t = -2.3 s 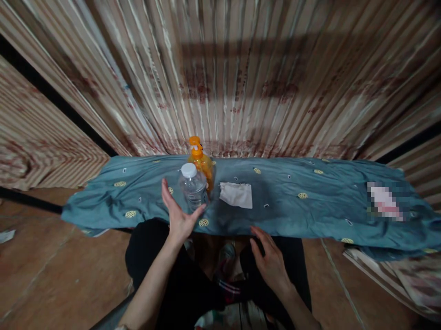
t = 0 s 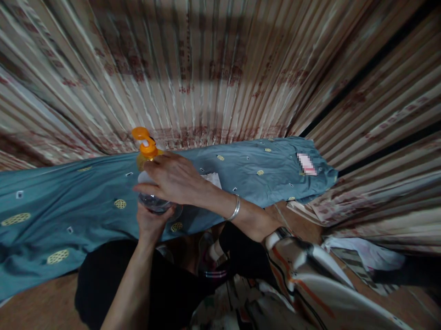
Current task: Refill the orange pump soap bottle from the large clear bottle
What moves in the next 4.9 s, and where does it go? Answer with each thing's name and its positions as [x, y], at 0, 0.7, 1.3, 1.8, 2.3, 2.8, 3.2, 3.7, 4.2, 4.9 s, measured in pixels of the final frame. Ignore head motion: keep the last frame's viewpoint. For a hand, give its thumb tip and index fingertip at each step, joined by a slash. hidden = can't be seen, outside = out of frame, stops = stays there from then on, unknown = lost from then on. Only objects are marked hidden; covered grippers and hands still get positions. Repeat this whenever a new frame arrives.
large clear plastic bottle: [156, 201] [159, 199] [159, 201] [157, 199] [160, 195] [160, 195] [160, 195] [161, 194] [162, 194] [158, 187]
white bottle cap: [145, 179] [148, 180] [143, 178] [185, 176] [218, 175] [250, 180] [245, 183] stops
orange soap bottle: [148, 160] [148, 160] [148, 160] [148, 160] [148, 160] [148, 160] [148, 160] [148, 160] [165, 162] [210, 170]
orange pump head with tube: [147, 146] [147, 146] [147, 146] [147, 146] [147, 146] [147, 146] [147, 146] [147, 146] [158, 139] [216, 143]
right hand: [132, 190]/[146, 179] [147, 193]/[133, 180] [140, 188]/[145, 182] [139, 188]/[141, 185] [215, 178]/[215, 172] [238, 177]/[246, 177] [240, 179]/[247, 175] [165, 181]/[170, 155] [163, 178]/[171, 163] [208, 180]/[214, 166]

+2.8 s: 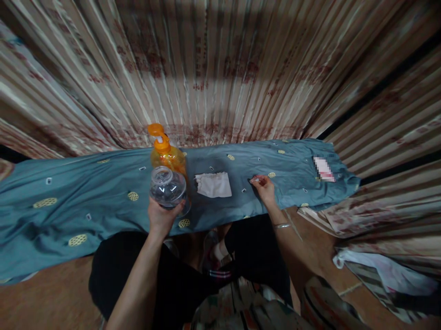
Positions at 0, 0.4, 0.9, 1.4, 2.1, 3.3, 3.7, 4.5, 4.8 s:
orange soap bottle: [170, 160] [170, 160] [170, 160] [178, 158] [221, 169] [214, 174] [209, 177] stops
orange pump head with tube: [161, 142] [161, 142] [161, 142] [171, 136] [228, 142] [214, 156] [217, 157] [207, 155] [208, 156]
right hand: [249, 177]/[256, 178] [250, 180]/[257, 176] [175, 177]/[181, 152] [174, 174]/[182, 160] [217, 178]/[224, 165] [213, 186]/[215, 161] [195, 169]/[200, 157] [202, 168]/[206, 155] [202, 167]/[213, 153]

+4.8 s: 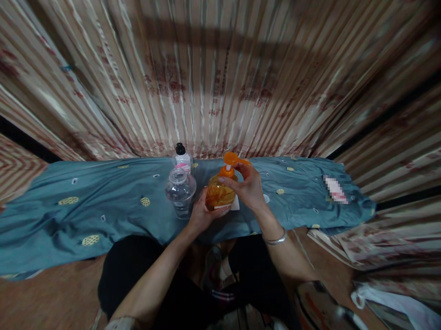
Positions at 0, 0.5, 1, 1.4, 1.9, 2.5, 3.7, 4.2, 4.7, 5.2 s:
orange soap bottle: [221, 191] [221, 193] [222, 193] [221, 192] [222, 192] [223, 192] [222, 194] [222, 193] [234, 202] [252, 188]
orange pump head with tube: [228, 168] [233, 169] [231, 168] [230, 169] [233, 166] [297, 118] [253, 173] [255, 173] stops
left hand: [228, 208]/[215, 189] [228, 209]/[216, 190] [228, 209]/[216, 190] [227, 210]/[216, 190] [227, 209]/[217, 190] [227, 210]/[216, 191] [227, 211]/[214, 192] [226, 210]/[214, 193] [236, 224]/[222, 197] [206, 232]/[194, 219]
right hand: [216, 177]/[226, 165] [223, 175]/[227, 169] [225, 177]/[227, 171] [220, 179]/[225, 171] [229, 174]/[226, 169] [309, 122]/[302, 117] [249, 172]/[249, 168] [260, 176]/[253, 169] [231, 231]/[237, 199] [241, 202]/[246, 191]

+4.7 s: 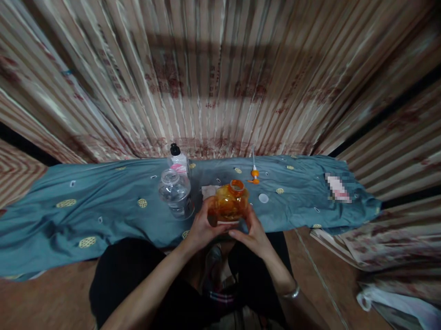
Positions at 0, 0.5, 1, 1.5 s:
orange soap bottle: [229, 204] [249, 189] [230, 183] [229, 181]
left hand: [232, 225]/[219, 198] [201, 234]/[190, 221] [193, 209]/[169, 194] [192, 207]/[176, 198]
right hand: [227, 233]/[234, 200] [238, 203]/[244, 192] [224, 194]/[235, 182] [194, 224]/[206, 199]

